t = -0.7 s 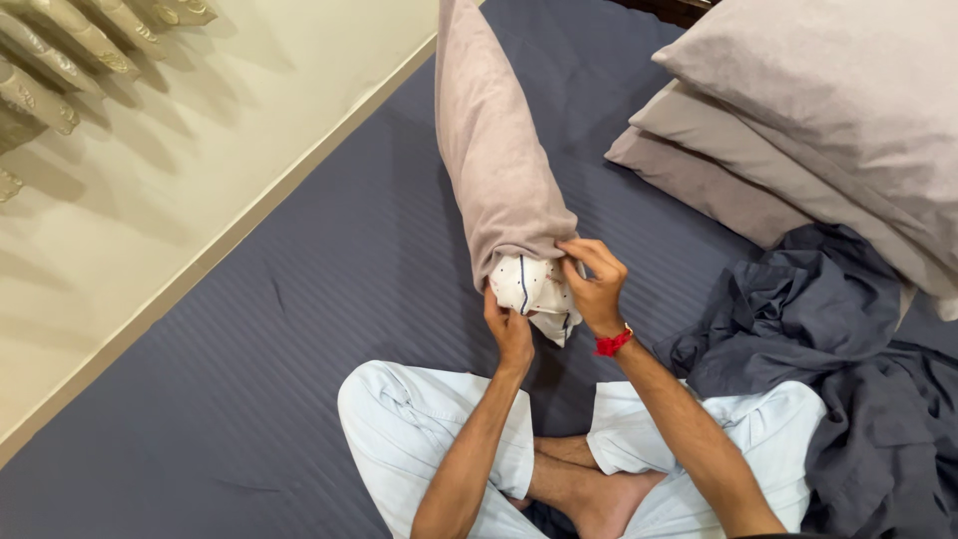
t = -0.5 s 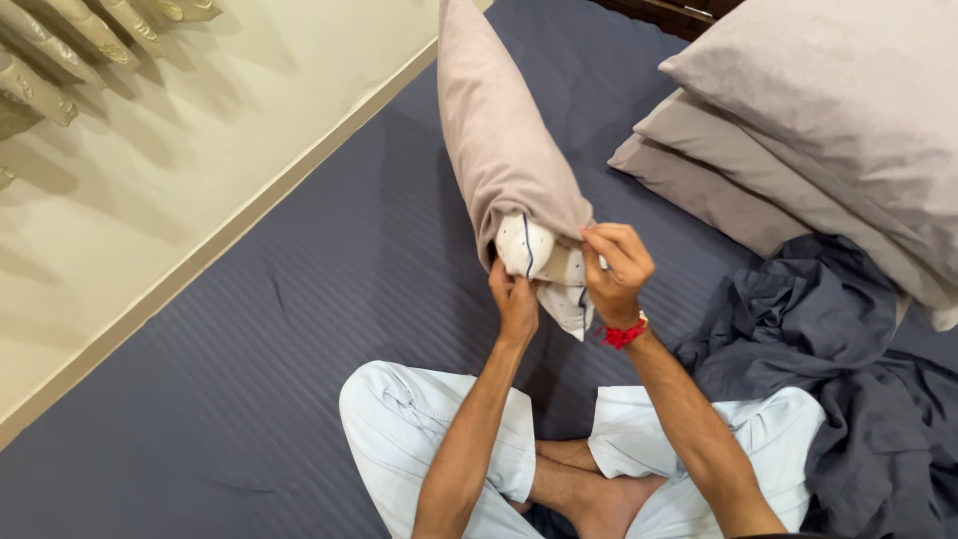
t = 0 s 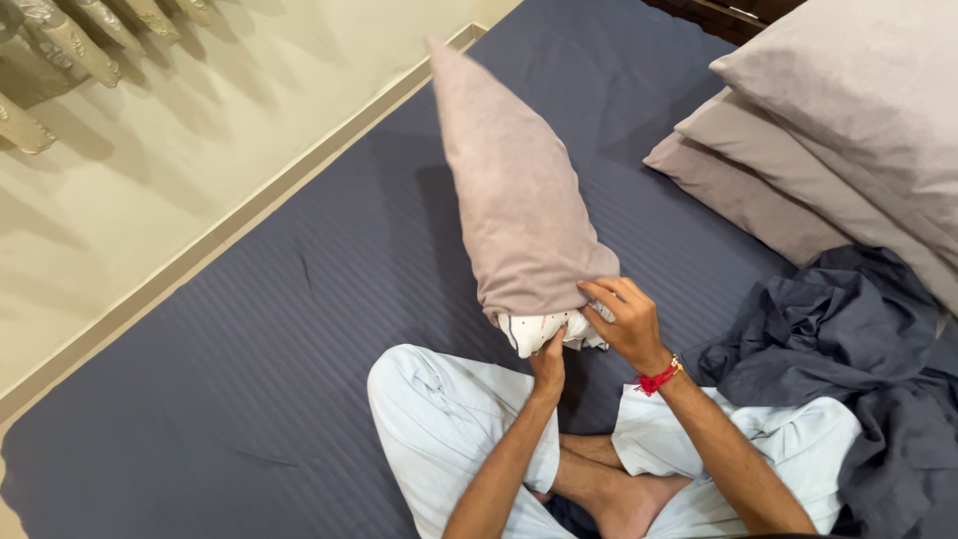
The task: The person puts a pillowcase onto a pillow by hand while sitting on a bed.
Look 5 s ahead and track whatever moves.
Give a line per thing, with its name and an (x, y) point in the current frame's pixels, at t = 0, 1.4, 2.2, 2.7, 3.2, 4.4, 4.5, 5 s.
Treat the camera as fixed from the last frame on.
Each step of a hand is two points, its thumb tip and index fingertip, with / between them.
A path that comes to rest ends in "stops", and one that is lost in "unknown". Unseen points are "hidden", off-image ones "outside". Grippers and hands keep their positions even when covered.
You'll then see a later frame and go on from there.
dusty pink pillowcase: (518, 195) (524, 207) (536, 214) (549, 215) (550, 177) (576, 188) (566, 194) (548, 220)
white patterned pillow: (545, 329) (561, 316) (545, 333) (614, 337) (585, 261) (591, 277) (589, 285) (594, 338)
left hand: (557, 321)/(543, 307) (540, 317)/(542, 316) (594, 304)/(598, 292) (582, 332)/(588, 292) (538, 237)/(522, 201) (522, 254)/(521, 263) (524, 256)/(516, 261) (474, 337)/(466, 324)
right hand: (588, 304)/(583, 282) (633, 275)/(630, 250) (648, 306)/(651, 287) (674, 303)/(683, 279) (675, 244)/(683, 237) (705, 275)/(702, 269) (652, 307)/(645, 307) (506, 344)/(509, 335)

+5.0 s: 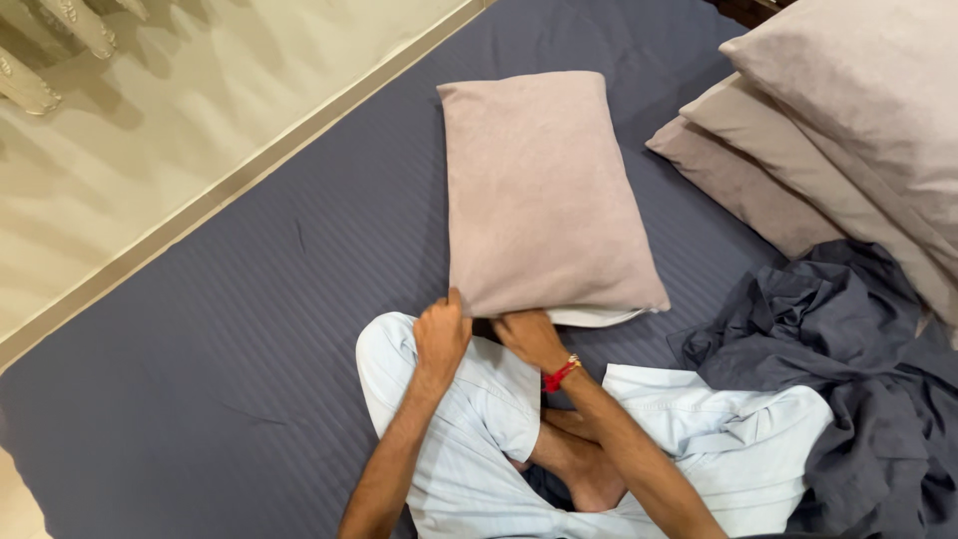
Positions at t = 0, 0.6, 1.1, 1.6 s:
dusty pink pillowcase: (542, 195) (535, 199) (537, 178) (596, 227)
white patterned pillow: (584, 316) (583, 327) (556, 312) (664, 341)
left hand: (463, 312)/(456, 299) (517, 332)/(517, 326) (530, 256)/(511, 248) (479, 245)/(491, 245)
right hand: (496, 320)/(499, 310) (639, 323)/(654, 329) (614, 224)/(609, 220) (578, 363)/(562, 353)

